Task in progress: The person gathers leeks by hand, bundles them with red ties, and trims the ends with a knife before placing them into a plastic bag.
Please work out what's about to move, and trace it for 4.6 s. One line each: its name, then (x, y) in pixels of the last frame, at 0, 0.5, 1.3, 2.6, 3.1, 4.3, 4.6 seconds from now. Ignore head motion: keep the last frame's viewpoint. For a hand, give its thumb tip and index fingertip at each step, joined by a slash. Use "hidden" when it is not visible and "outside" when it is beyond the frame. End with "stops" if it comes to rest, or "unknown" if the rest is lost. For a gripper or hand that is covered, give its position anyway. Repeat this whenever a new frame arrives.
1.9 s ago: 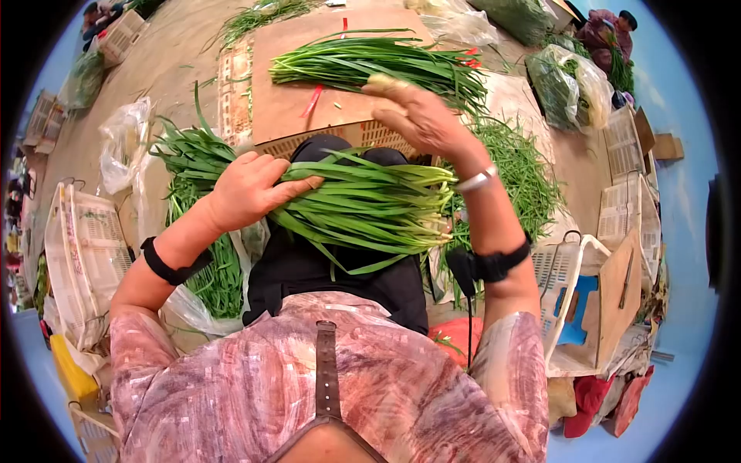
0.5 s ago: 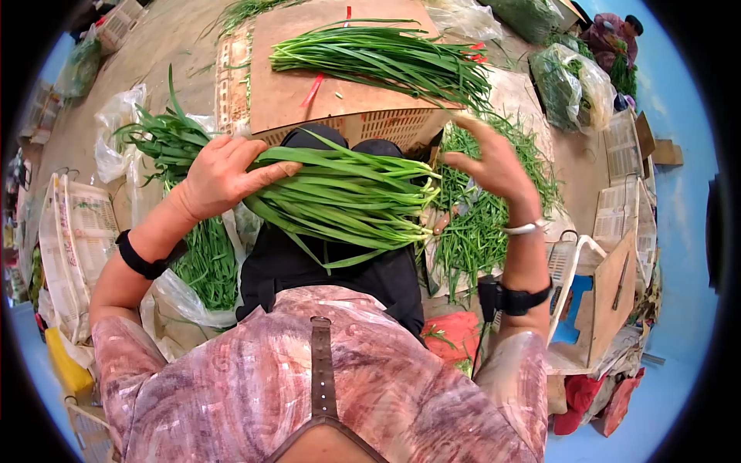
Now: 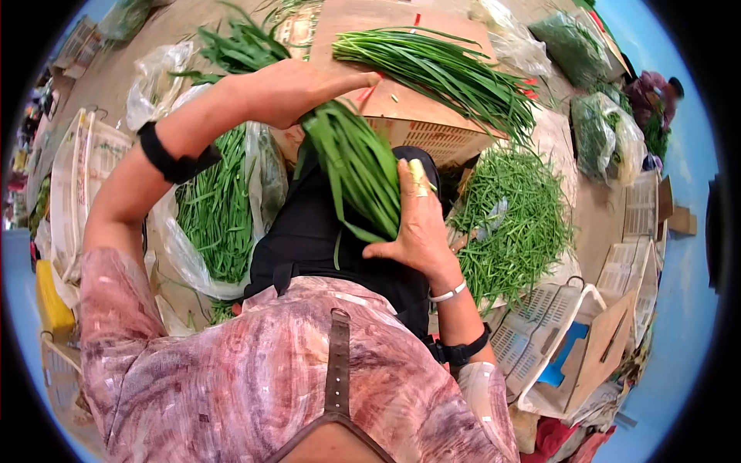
bunch of green leeks: (330, 130) (359, 96) (508, 242) (417, 7) (529, 59) (505, 200) (493, 219)
left hand: (304, 104)/(373, 73) (341, 84)/(389, 75) (464, 246)/(470, 216) (435, 20)/(433, 4) (568, 52)/outside (422, 199)/(447, 170) (440, 269)/(445, 270)
right hand: (368, 247)/(409, 159) (408, 196)/(428, 136) (502, 257)/(490, 226) (391, 39)/(403, 24) (514, 59)/(506, 45) (509, 201)/(493, 185) (522, 254)/(497, 257)

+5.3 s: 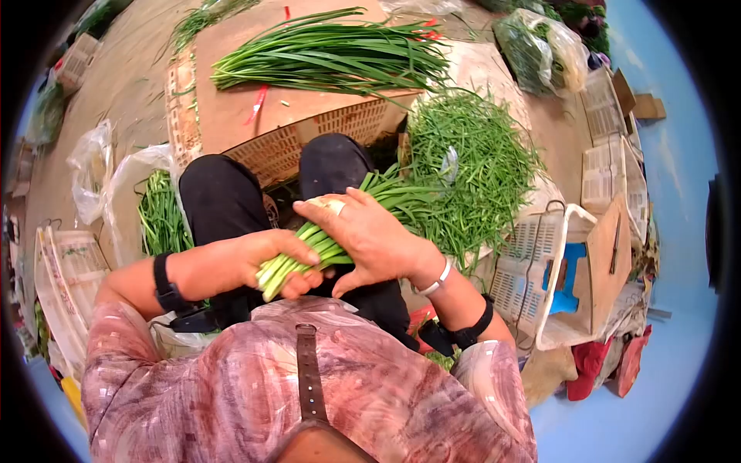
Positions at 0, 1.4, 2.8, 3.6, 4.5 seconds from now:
bunch of green leeks: (370, 208) (296, 60) (282, 54) (286, 51) (284, 59)
left hand: (316, 252)/(328, 270) (272, 70)/(283, 76) (263, 90)/(244, 45) (259, 78)/(250, 42) (256, 81)/(253, 46)
right hand: (335, 289)/(305, 201) (282, 37)/(275, 32) (279, 43)/(258, 32) (252, 22)/(254, 15) (252, 37)/(258, 11)

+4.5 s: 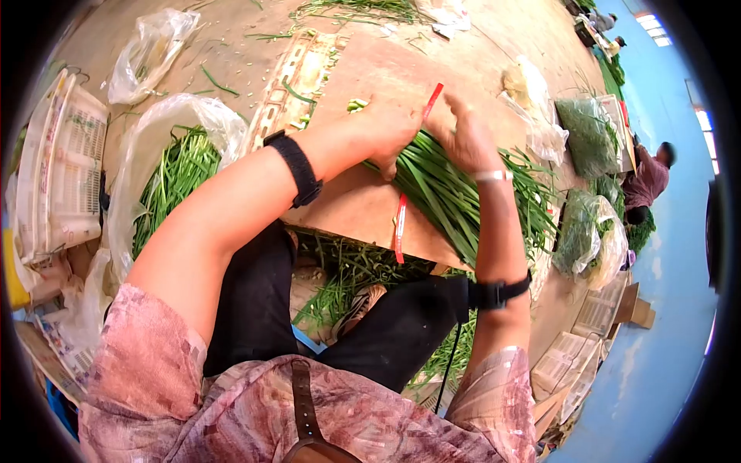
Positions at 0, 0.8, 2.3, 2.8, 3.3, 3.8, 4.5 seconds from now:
bunch of green leeks: hidden hidden hidden (185, 204) (170, 208) (177, 211) (142, 252)
left hand: (386, 165)/(409, 120) (196, 118)/(213, 107) (231, 156)/(208, 136) (198, 162)/(184, 144) (178, 177)/(173, 151) (189, 194)/(173, 167) (225, 175)/(211, 159)
right hand: (423, 121)/(448, 91) (400, 166)/(425, 103) (234, 235)/(229, 205) (248, 236)/(244, 207) (174, 176)/(194, 148) (193, 168)/(202, 154) (139, 233)/(139, 217)

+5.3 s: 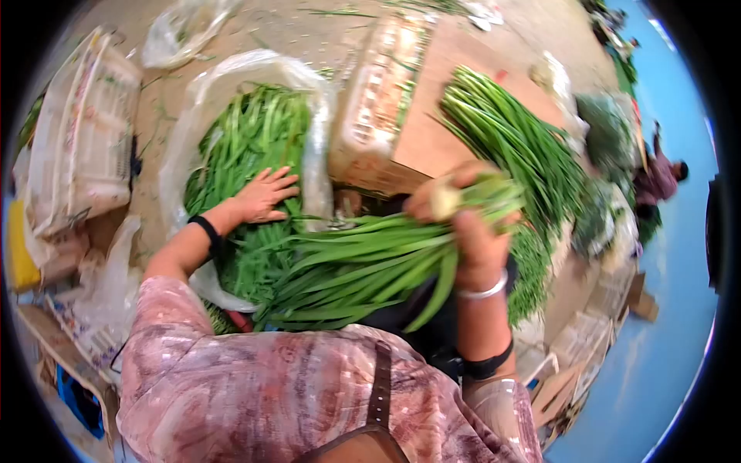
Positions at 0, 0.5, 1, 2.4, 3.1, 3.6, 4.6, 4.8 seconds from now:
bunch of green leeks: (388, 255) (591, 320) (635, 332) (500, 311) (489, 304) (485, 304) (476, 308) (466, 301)
left hand: (283, 215)/(297, 187) (351, 158)/(362, 125) (643, 357)/(676, 285) (473, 335)/(473, 326) (465, 325)/(460, 327) (464, 327)/(463, 322) (453, 334)/(453, 325) (446, 335)/(446, 326)
right hand: (459, 209)/(457, 171) (679, 322)/(680, 313) unknown

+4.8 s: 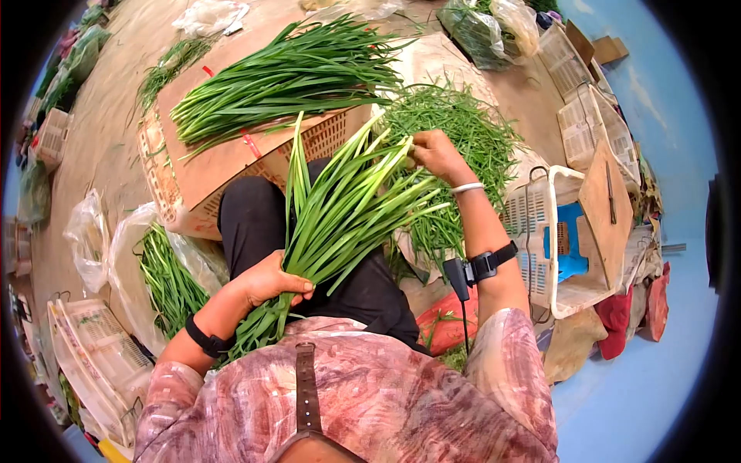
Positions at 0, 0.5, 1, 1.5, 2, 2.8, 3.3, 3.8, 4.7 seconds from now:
bunch of green leeks: (322, 237) (326, 240) (322, 242) (325, 241) (330, 250) (321, 269) (323, 272) (317, 246) (301, 231)
right hand: (410, 148)/(404, 147) (399, 146)/(405, 137) (403, 156)/(403, 147) (443, 127)/(458, 125) (413, 157)/(408, 132) (295, 149)/(273, 137) (298, 165)/(295, 160) (390, 48)/(391, 49) (392, 161)/(392, 137)

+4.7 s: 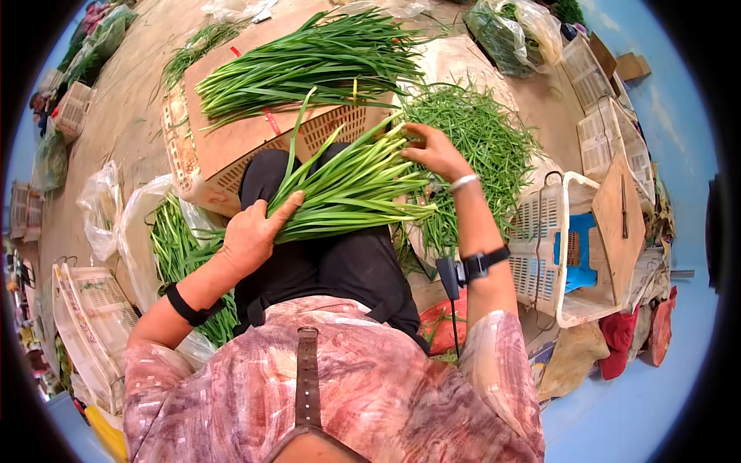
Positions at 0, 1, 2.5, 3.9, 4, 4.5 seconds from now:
bunch of green leeks: (313, 206) (299, 208) (252, 209) (515, 170) (486, 145) (285, 86)
left hand: (266, 223)/(301, 192) (259, 210)/(277, 166) (250, 203)/(251, 191) (438, 155)/(442, 65) (405, 181)/(433, 144) (245, 151)/(319, 128)
right hand: (408, 147)/(410, 125) (423, 218)/(419, 205) (274, 238)/(250, 150) (549, 130)/(532, 107) (513, 102)/(486, 78) (288, 40)/(264, 52)

